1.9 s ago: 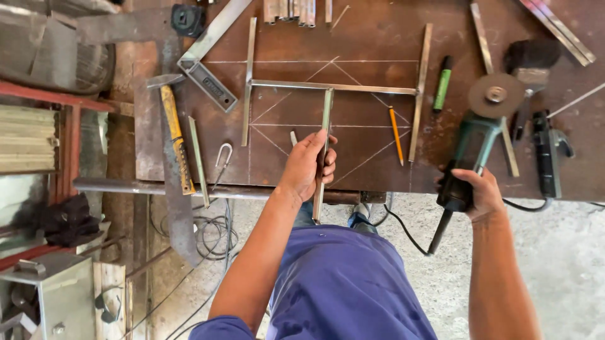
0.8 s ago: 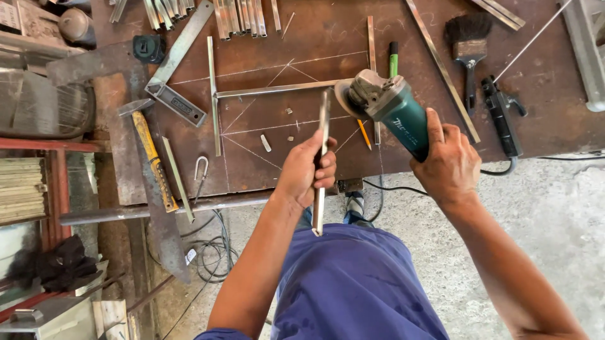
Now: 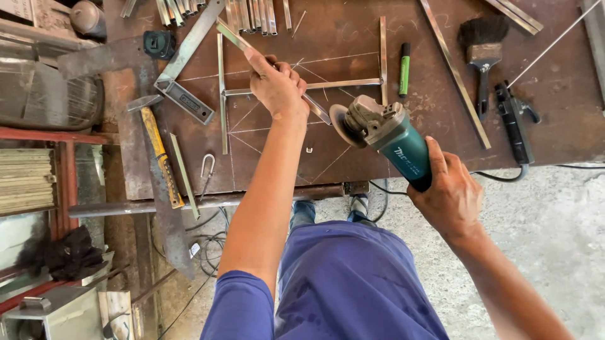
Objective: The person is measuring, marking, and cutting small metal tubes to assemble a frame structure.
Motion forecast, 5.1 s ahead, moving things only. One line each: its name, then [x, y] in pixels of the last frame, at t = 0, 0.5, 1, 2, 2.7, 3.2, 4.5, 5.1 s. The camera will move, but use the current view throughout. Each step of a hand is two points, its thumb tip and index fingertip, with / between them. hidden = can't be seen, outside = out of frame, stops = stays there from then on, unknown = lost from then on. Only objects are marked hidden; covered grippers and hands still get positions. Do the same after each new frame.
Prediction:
teal angle grinder: [393, 140] [417, 145] [427, 134] [434, 116] stops
short mitred metal tube: [274, 74] [256, 86] [194, 133] [213, 129] [212, 161] [211, 164] [313, 72] [317, 82]
short mitred metal tube: [184, 176] [184, 176] [184, 176] [184, 176] [184, 176] [184, 176] [182, 167] [257, 100]
H-shaped metal tube frame: [307, 86] [307, 86] [307, 86] [288, 93] [294, 124] [296, 125] [291, 119] [291, 119]
left hand: [244, 51]/[272, 62] [230, 65]/[253, 79] [204, 143]/[206, 153] [225, 143]/[215, 150] [224, 171]/[216, 182] [222, 172]/[216, 181] [185, 166]/[176, 165] [259, 88]/[257, 89]
right hand: [416, 185]/[432, 137] [415, 184]/[438, 144] [436, 151]/[424, 162] [375, 135]/[385, 132] [369, 166]/[381, 164] [369, 166]/[382, 162] [324, 91]/[325, 83] [327, 94]/[330, 90]

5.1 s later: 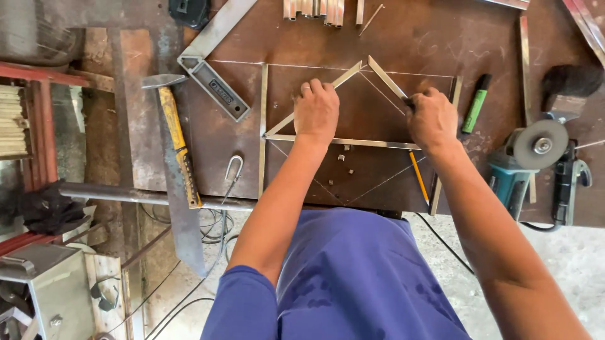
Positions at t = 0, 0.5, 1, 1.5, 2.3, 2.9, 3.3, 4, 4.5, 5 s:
short mitred metal tube: [401, 95] [400, 103] [396, 103] [398, 103] [407, 109] [425, 94] [411, 92] [399, 101] stops
short mitred metal tube: [314, 99] [317, 99] [315, 101] [316, 101] [320, 103] [336, 95] [318, 97] [312, 108] stops
left hand: [325, 92]/[322, 92] [328, 91]/[326, 90] [326, 93]/[325, 90] [325, 93]/[324, 93] [335, 100]/[326, 94] [320, 98]/[313, 93] [331, 93]/[326, 88] [328, 130]/[318, 121] [331, 133]/[308, 110] [333, 134]/[310, 114]
right hand: [406, 111]/[411, 104] [406, 115]/[409, 111] [403, 118]/[406, 106] [406, 119]/[407, 109] [421, 103]/[428, 93] [411, 99]/[416, 88] [413, 101]/[418, 91] [337, 110]/[330, 99] [328, 105]/[322, 101] [326, 108]/[313, 106]

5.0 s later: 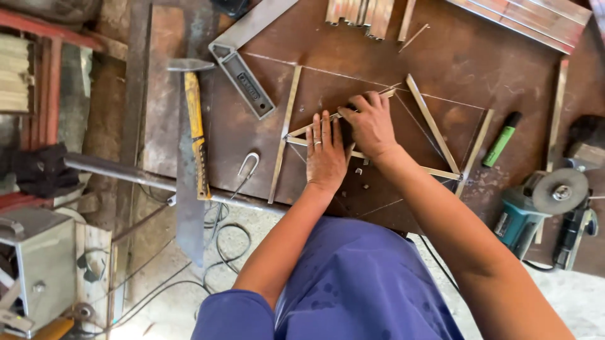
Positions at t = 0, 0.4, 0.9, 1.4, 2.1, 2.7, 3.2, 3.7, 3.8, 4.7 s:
short mitred metal tube: [433, 124] [433, 124] [433, 124] [433, 124] [429, 133] [482, 113] [439, 132] [435, 130] [427, 136] [429, 137]
right hand: [352, 116]/[339, 111] [352, 116]/[338, 112] [351, 115]/[339, 112] [390, 117]/[397, 102] [417, 137]/[421, 127] [453, 121]/[468, 112] [426, 144]/[436, 138] [427, 145]/[436, 137] [424, 148]/[432, 139] [416, 144]/[423, 137]

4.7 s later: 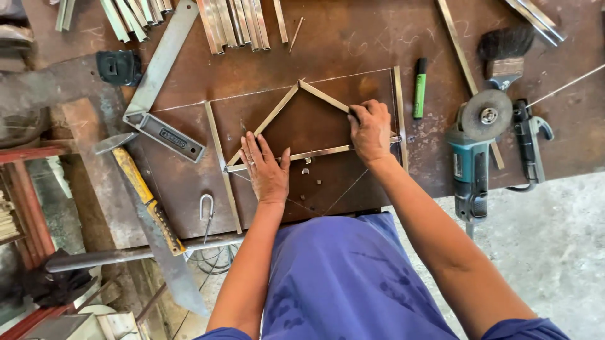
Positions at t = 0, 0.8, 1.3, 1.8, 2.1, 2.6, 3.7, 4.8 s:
short mitred metal tube: [346, 109] [349, 112] [347, 111] [418, 78] [416, 80] [408, 82] [405, 86] [402, 93]
left hand: [291, 148]/[260, 135] [289, 147]/[258, 135] [284, 154]/[257, 144] [226, 186]/[214, 185] [235, 190]/[226, 188] [224, 189]/[223, 189] [232, 179]/[222, 175] [269, 121]/[261, 117]
right hand: [348, 117]/[350, 109] [350, 120]/[353, 111] [353, 121]/[354, 110] [403, 104]/[419, 107] [408, 108]/[423, 114] [405, 107]/[415, 111] [403, 110]/[414, 113] [401, 116]/[412, 117]

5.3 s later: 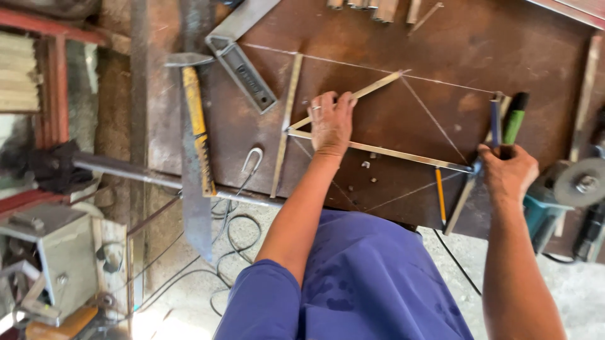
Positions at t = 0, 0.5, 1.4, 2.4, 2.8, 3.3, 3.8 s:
short mitred metal tube: [495, 126] [439, 120] [435, 124] stops
right hand: [484, 147]/[495, 153] [440, 130]/[451, 120] [424, 123]/[432, 114] [421, 121]/[430, 114] [423, 122]/[431, 115] [421, 124]/[429, 118] [415, 127]/[431, 115]

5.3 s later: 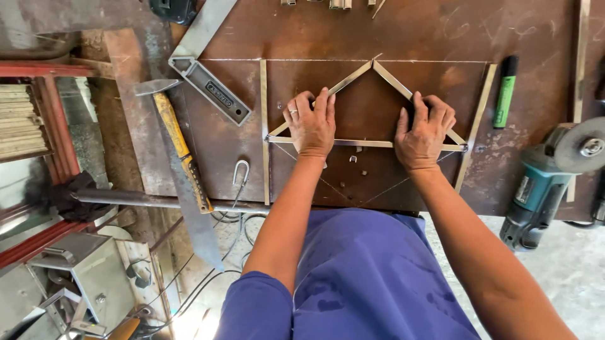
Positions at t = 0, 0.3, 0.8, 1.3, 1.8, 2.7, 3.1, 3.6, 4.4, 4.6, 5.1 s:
short mitred metal tube: [419, 102] [418, 103] [417, 103] [415, 102] [414, 102] [392, 104] [408, 107] stops
short mitred metal tube: [320, 99] [320, 99] [320, 100] [319, 99] [319, 99] [296, 103] [310, 105] stops
left hand: [334, 95]/[326, 91] [334, 96]/[326, 92] [334, 96]/[325, 92] [335, 96]/[326, 92] [338, 96]/[324, 91] [309, 98]/[302, 97] [326, 101]/[316, 95] stops
right hand: [403, 109]/[414, 92] [403, 108]/[414, 93] [402, 109]/[413, 94] [400, 110]/[413, 95] [399, 108]/[412, 93] [376, 113]/[388, 97] [392, 113]/[403, 98] [397, 116]/[402, 99] stops

